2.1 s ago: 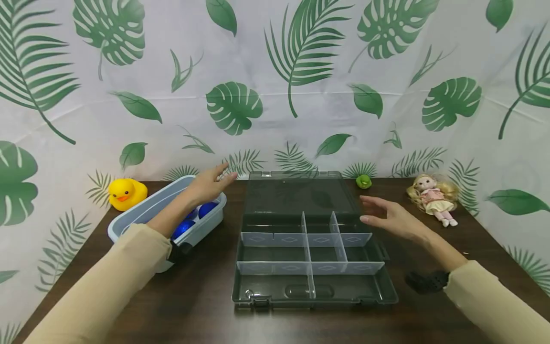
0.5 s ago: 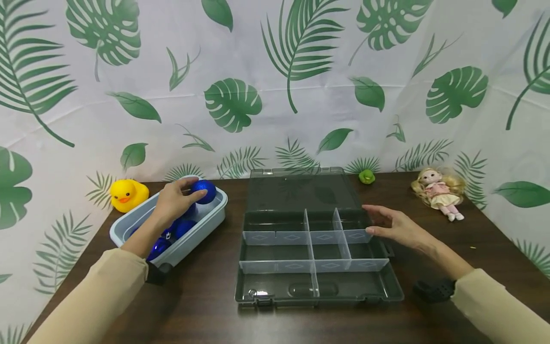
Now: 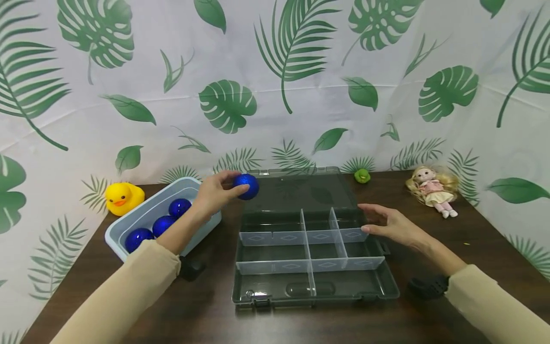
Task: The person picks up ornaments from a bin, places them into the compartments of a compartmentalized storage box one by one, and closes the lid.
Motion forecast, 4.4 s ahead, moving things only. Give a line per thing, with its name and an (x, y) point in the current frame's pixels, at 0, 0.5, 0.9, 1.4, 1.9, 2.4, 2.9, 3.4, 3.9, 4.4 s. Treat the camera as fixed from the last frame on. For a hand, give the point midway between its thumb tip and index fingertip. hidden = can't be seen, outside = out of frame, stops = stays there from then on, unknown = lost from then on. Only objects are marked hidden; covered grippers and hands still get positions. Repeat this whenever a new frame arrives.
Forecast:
matte blue ball ornament: (246, 186) (329, 196) (356, 197) (350, 209) (349, 216) (347, 219) stops
left hand: (248, 180) (330, 190) (356, 190) (350, 202) (352, 209) (351, 214) (313, 194) (200, 188) (178, 197) (182, 201)

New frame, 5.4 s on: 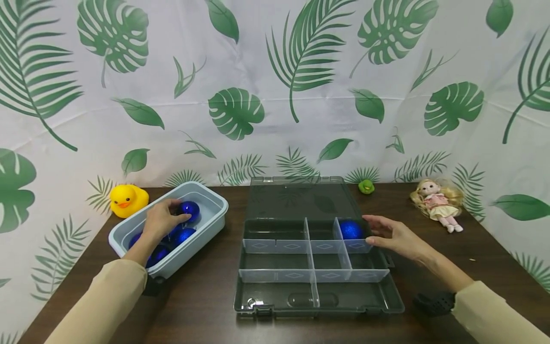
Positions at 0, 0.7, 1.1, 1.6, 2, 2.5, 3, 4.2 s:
shiny blue ball ornament: (189, 212) (184, 198) (248, 193) (317, 199) (330, 214) (336, 219) (336, 223) (319, 232)
left hand: (188, 208) (183, 195) (246, 192) (314, 197) (328, 211) (336, 215) (337, 220) (296, 219)

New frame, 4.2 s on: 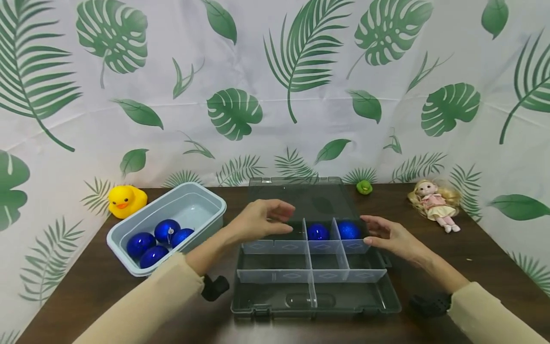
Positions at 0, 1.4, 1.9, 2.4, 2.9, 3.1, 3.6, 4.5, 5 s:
matte blue ball ornament: (182, 237) (182, 234) (183, 223) (218, 211) (265, 222) (268, 225) (270, 229) stops
left hand: (294, 219) (190, 234) (187, 216) (219, 205) (267, 216) (270, 219) (272, 225) (244, 224) (178, 218)

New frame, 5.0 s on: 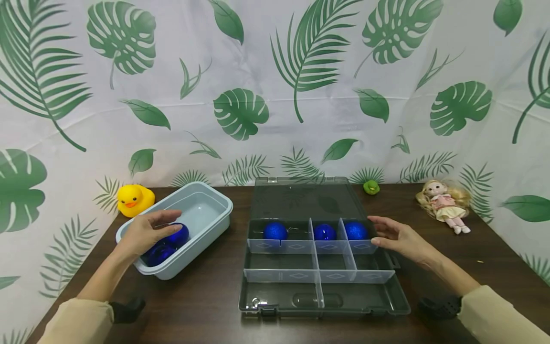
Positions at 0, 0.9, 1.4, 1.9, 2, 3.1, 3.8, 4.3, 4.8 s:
matte blue ball ornament: (177, 235) (181, 234) (195, 212) (287, 222) (308, 227) (368, 250) (364, 259) stops
left hand: (185, 218) (189, 228) (197, 207) (288, 216) (311, 221) (376, 245) (372, 251) (308, 230) (189, 230)

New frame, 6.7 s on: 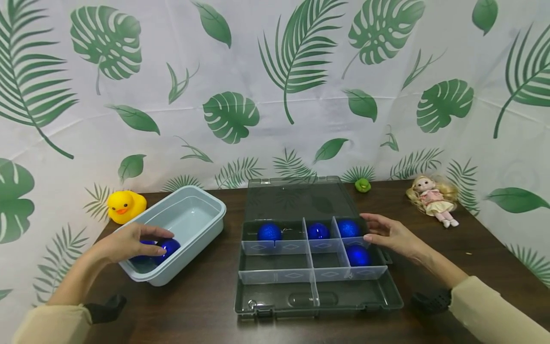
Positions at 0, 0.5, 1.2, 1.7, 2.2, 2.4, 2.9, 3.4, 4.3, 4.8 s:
shiny blue ball ornament: (166, 250) (168, 247) (171, 246) (176, 248) (177, 248) (174, 241) (224, 219) (313, 232) (330, 253) (324, 258)
left hand: (172, 244) (171, 238) (173, 236) (179, 239) (178, 238) (175, 231) (223, 210) (313, 222) (337, 247) (315, 246)

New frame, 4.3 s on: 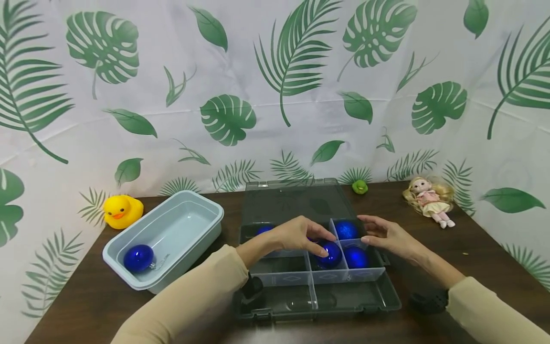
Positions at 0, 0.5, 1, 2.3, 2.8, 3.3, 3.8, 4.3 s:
shiny blue ball ornament: (139, 259) (139, 259) (139, 259) (145, 258) (157, 243) (222, 224) (265, 253) (271, 262)
left hand: (334, 248) (312, 247) (187, 237) (160, 248) (166, 232) (224, 214) (270, 246) (275, 258)

